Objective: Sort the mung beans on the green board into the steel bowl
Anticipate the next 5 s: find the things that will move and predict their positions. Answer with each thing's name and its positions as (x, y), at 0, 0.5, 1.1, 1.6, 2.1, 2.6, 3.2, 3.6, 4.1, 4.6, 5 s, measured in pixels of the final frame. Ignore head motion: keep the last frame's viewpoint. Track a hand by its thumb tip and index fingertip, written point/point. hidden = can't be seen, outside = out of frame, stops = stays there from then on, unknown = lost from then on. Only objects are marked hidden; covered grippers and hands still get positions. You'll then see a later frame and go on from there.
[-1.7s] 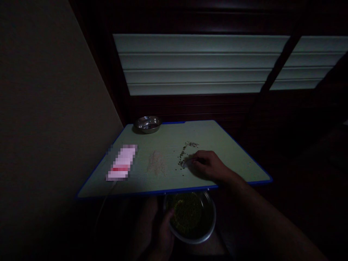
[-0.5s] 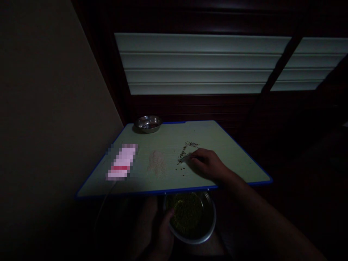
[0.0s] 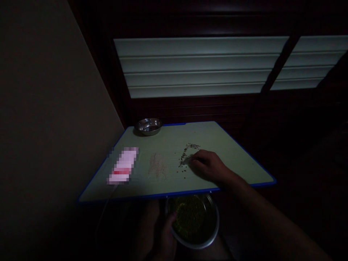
small clear plastic scraper: (188, 160) (190, 161) (190, 160) (191, 161) (191, 161) (190, 161) (188, 162) (178, 167) (183, 172) (186, 179) (184, 186)
right hand: (194, 161)/(192, 164) (197, 163)/(197, 167) (195, 162)/(193, 165) (197, 162)/(196, 166) (196, 164)/(196, 167) (195, 163)/(194, 166) (193, 166)/(192, 168) (186, 168)/(182, 164) (190, 168)/(187, 170) (195, 175)/(195, 180) (191, 184)/(193, 189)

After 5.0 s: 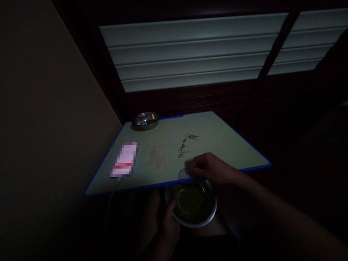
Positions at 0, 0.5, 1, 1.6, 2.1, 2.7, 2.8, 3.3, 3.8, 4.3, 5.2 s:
small clear plastic scraper: (184, 175) (195, 147) (193, 148) (192, 151) (191, 151) (190, 148) stops
right hand: (191, 172)/(193, 176) (201, 147)/(198, 147) (197, 147)/(196, 150) (195, 149)/(197, 152) (195, 152)/(195, 154) (194, 147)/(193, 150) stops

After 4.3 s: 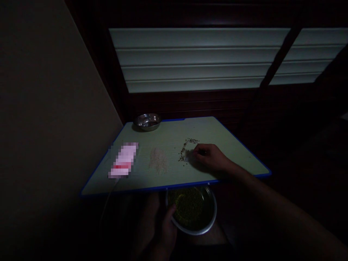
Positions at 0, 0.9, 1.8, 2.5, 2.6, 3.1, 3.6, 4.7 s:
left hand: (174, 203)/(166, 186) (174, 204)/(163, 185) (174, 202)/(171, 189) (174, 203)/(170, 189) (175, 203)/(169, 189) (175, 202)/(168, 188) (174, 202)/(160, 186) (174, 202)/(172, 195)

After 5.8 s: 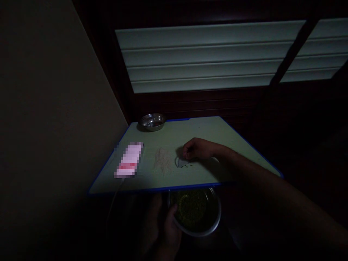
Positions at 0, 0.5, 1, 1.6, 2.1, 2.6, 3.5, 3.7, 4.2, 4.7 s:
small clear plastic scraper: (181, 162) (188, 162) (191, 172) (191, 179) (192, 151) (195, 153) (195, 155) (195, 153) (190, 155) (186, 158)
scattered mung beans: (186, 161) (189, 149) (191, 147) (191, 147) (190, 147) (189, 148) stops
right hand: (186, 159)/(185, 159) (196, 162)/(196, 161) (198, 172)/(200, 173) (200, 181)/(199, 180) (197, 151)/(195, 152) (199, 154)/(198, 157) (198, 156)/(199, 159) (199, 154)/(199, 157) (195, 155)/(192, 157) (192, 158)/(188, 158)

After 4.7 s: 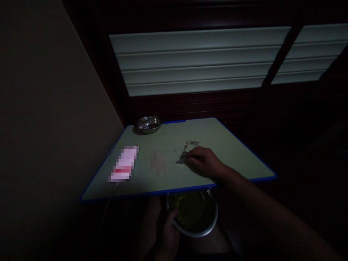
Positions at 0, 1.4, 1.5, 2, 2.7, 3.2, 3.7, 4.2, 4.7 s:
small clear plastic scraper: (182, 160) (190, 159) (189, 159) (187, 160) (188, 160) (186, 162) (186, 161) (186, 162) (181, 164)
right hand: (188, 160)/(184, 160) (194, 161)/(195, 164) (194, 161)/(194, 164) (192, 160)/(191, 163) (192, 162)/(190, 164) (190, 164)/(188, 165) (190, 161)/(189, 163) (190, 164)/(188, 166) (186, 163)/(185, 165)

